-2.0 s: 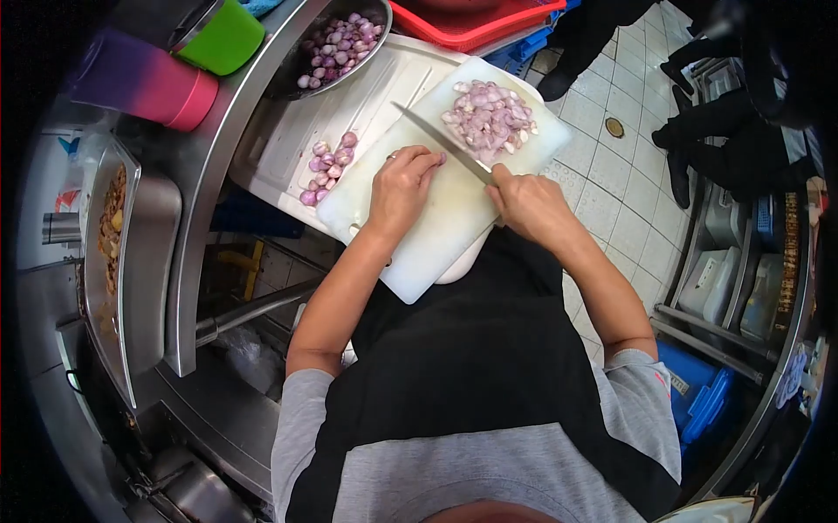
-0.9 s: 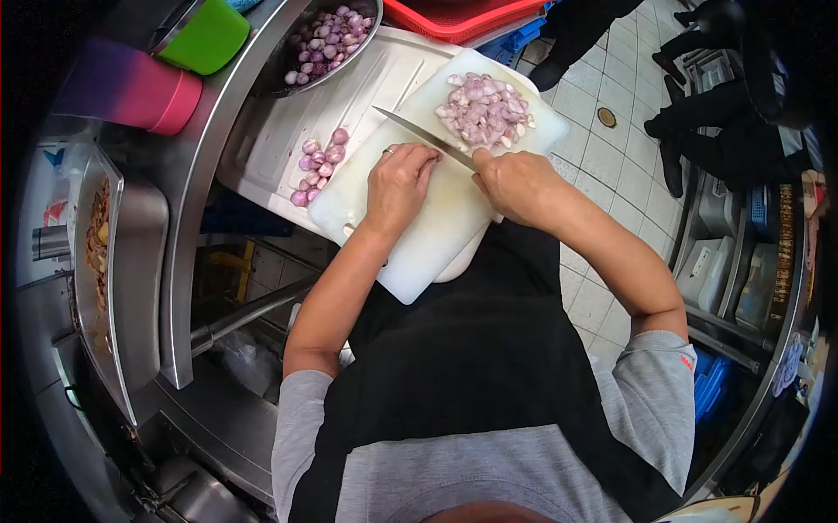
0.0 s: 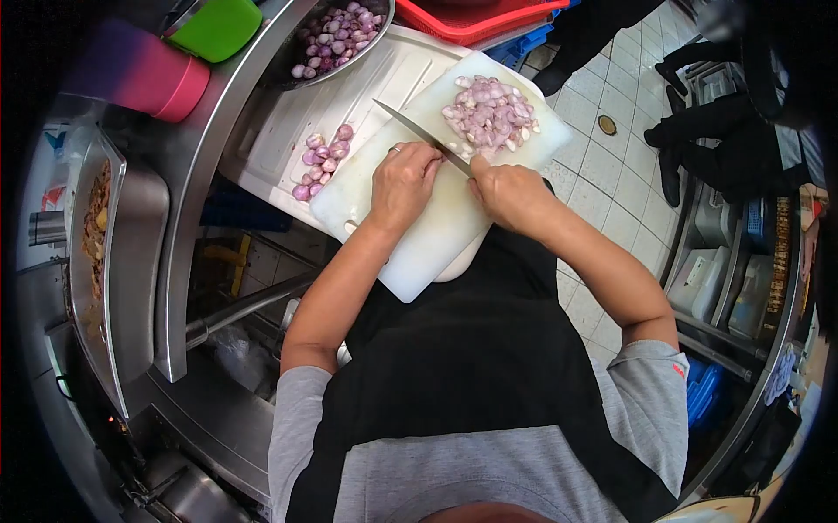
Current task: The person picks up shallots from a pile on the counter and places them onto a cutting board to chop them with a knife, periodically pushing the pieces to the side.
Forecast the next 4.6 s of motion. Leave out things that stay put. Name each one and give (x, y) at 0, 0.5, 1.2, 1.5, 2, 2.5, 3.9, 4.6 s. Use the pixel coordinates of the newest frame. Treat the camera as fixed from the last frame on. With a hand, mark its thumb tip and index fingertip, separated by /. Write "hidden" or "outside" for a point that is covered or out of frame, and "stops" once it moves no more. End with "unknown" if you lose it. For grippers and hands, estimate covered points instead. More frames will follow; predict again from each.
large kitchen knife: (440, 146) (443, 147) (449, 151) (449, 151) (448, 155) (441, 150) (453, 144) (476, 148)
right hand: (469, 183)/(485, 175) (475, 180)/(490, 173) (480, 188)/(493, 179) (479, 185)/(494, 176) (478, 190)/(492, 181) (469, 185)/(484, 176) (474, 176)/(487, 167) (500, 184)/(511, 180)

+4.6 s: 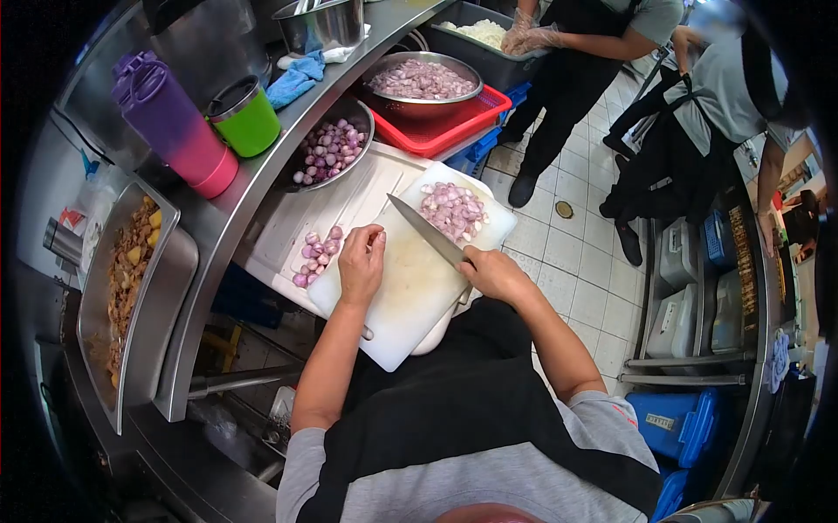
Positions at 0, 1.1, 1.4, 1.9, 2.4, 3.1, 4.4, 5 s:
large kitchen knife: (439, 241) (446, 225) (449, 234) (500, 258) (442, 276) (431, 270) (415, 243) (418, 244)
peeled shallot: hidden hidden hidden hidden hidden (325, 238) (411, 249) (409, 249)
left hand: (381, 236)/(378, 230) (456, 272)/(464, 242) (458, 272)/(465, 241) (431, 231)/(436, 211) (314, 224)/(316, 212) (328, 245)/(323, 232) (406, 252)/(407, 247) (404, 255)/(406, 248)
right hand: (459, 267)/(469, 264) (474, 267)/(479, 245) (477, 267)/(479, 244) (542, 294)/(543, 279) (482, 310)/(476, 294) (459, 305)/(466, 293) (446, 273)/(454, 264) (444, 272)/(456, 263)

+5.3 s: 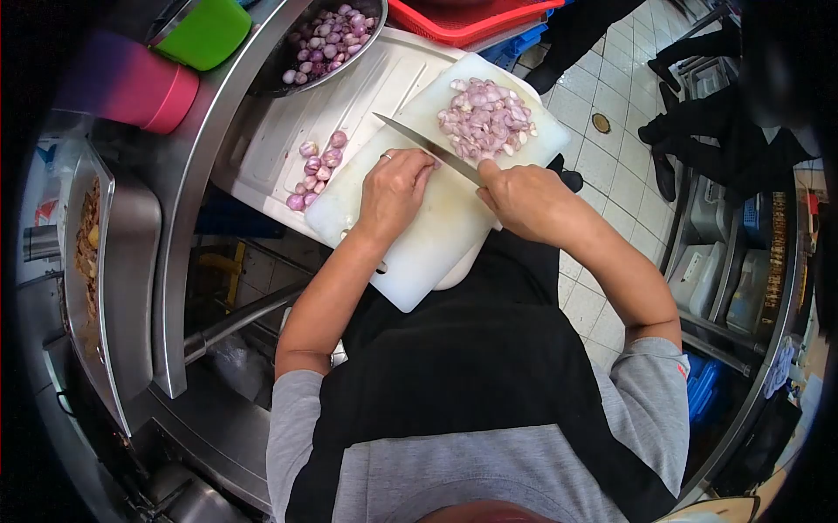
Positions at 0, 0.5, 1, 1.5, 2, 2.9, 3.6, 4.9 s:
large kitchen knife: (445, 157) (438, 157) (441, 152) (441, 157) (434, 156) (444, 183) (471, 154) (444, 153)
peeled shallot: hidden hidden hidden hidden hidden hidden (288, 174) (441, 157)
left hand: (427, 170)/(430, 161) (425, 167)/(426, 161) (428, 163)/(429, 155) (422, 169)/(427, 158) (423, 169)/(425, 162) (297, 189)/(295, 181) (294, 172)/(289, 166) (433, 166)/(436, 158)
right hand: (479, 194)/(495, 181) (469, 196)/(484, 187) (475, 185)/(485, 176) (475, 197)/(488, 186) (465, 191)/(480, 183) (488, 222)/(504, 213) (504, 194)/(520, 189) (484, 194)/(495, 187)

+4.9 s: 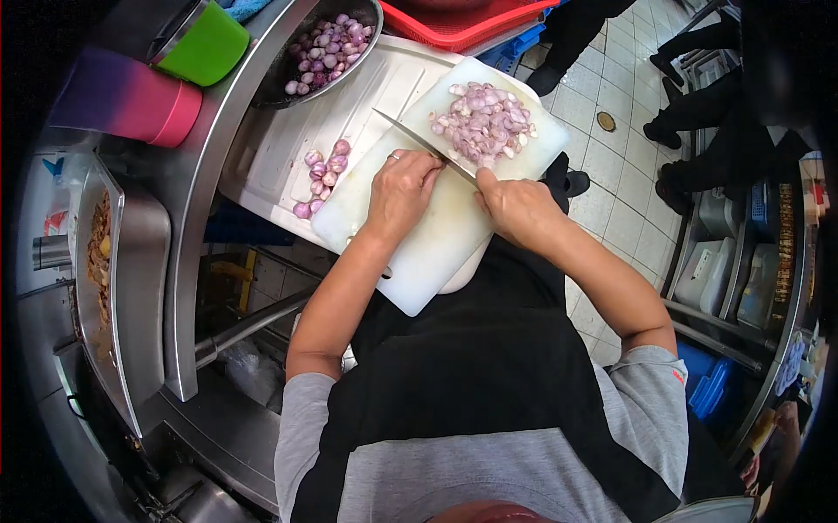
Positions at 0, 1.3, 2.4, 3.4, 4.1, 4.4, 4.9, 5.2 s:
large kitchen knife: (444, 158) (448, 162) (443, 159) (444, 143) (466, 160) stops
round purple shallot: (302, 209) (302, 209) (302, 209) (302, 209) (301, 211) (290, 198) (296, 185) (299, 188)
left hand: (434, 171)/(437, 164) (434, 172)/(433, 167) (432, 171)/(434, 164) (402, 184)/(406, 171) (304, 216)/(302, 200) (296, 202)/(290, 188) (297, 182)/(286, 172) (314, 206)/(302, 204)
right hand: (485, 198)/(496, 190) (479, 202)/(498, 192) (476, 197)/(492, 187) (477, 184)/(491, 176) (499, 201)/(514, 195) stops

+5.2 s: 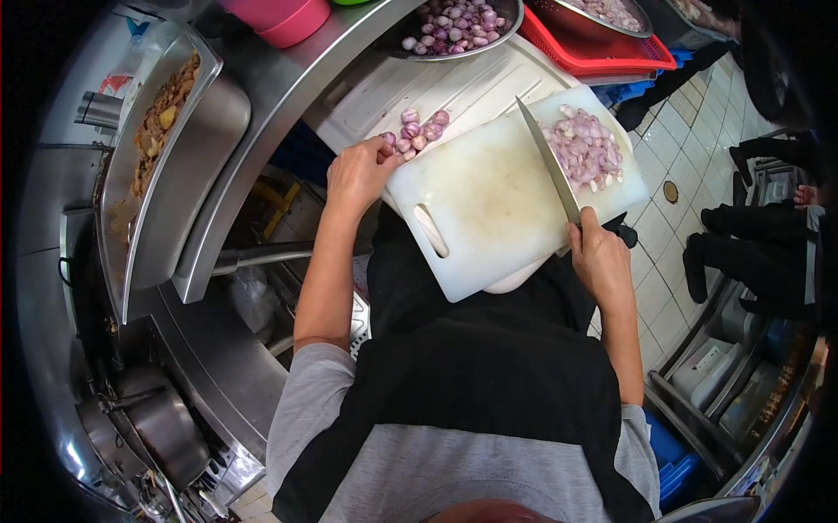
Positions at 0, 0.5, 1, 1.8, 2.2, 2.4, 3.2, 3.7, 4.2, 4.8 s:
large kitchen knife: (557, 177) (555, 176) (558, 176) (551, 181) (542, 172) (545, 177) (538, 172) (547, 182) (536, 175) (546, 180)
small pale peeled shallot: (395, 158) (408, 153) (502, 172) (535, 180) (532, 180) (533, 180) (532, 179) (531, 180) (530, 180) (539, 180)
left hand: (396, 162)/(384, 156) (400, 162)/(415, 149) (498, 182)/(506, 167) (529, 181)/(532, 173) (524, 181)/(529, 174) (524, 180)/(529, 173) (526, 181)/(527, 177) (526, 181)/(525, 178) (525, 183)/(526, 178) (532, 183)/(535, 175)
right hand: (572, 227)/(586, 226) (571, 227)/(586, 228) (570, 226)/(584, 225) (569, 226)/(586, 220) (562, 219)/(578, 215) (565, 226)/(579, 220) (558, 218)/(573, 215) (565, 226)/(582, 221) (551, 223)/(567, 221) (562, 227)/(576, 222)

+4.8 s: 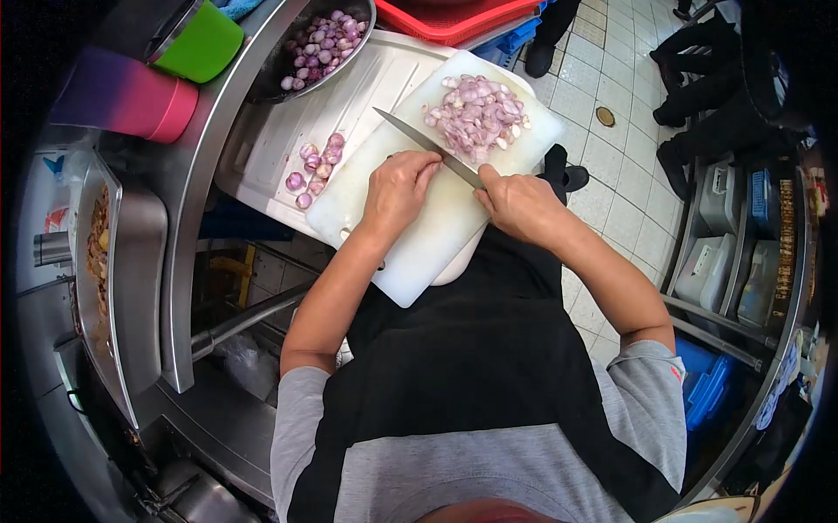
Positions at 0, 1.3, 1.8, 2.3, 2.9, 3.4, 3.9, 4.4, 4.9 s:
large kitchen knife: (446, 158) (443, 158) (447, 163) (455, 141) (475, 149) (474, 147) (455, 151) (446, 142) (444, 146)
peeled shallot: hidden hidden hidden hidden hidden (343, 150) (429, 154) stops
left hand: (434, 167)/(434, 158) (432, 168)/(432, 162) (431, 170)/(430, 164) (383, 182)/(384, 168) (323, 175)/(323, 163) (346, 159)/(344, 145) (430, 155)/(432, 146) stops
right hand: (480, 196)/(494, 186) (472, 195)/(486, 185) (477, 203)/(493, 194) (492, 184)/(507, 177) (508, 181)/(521, 176) (501, 184)/(516, 180) (489, 187)/(504, 176) (477, 174)/(493, 162) (473, 183)/(490, 172)

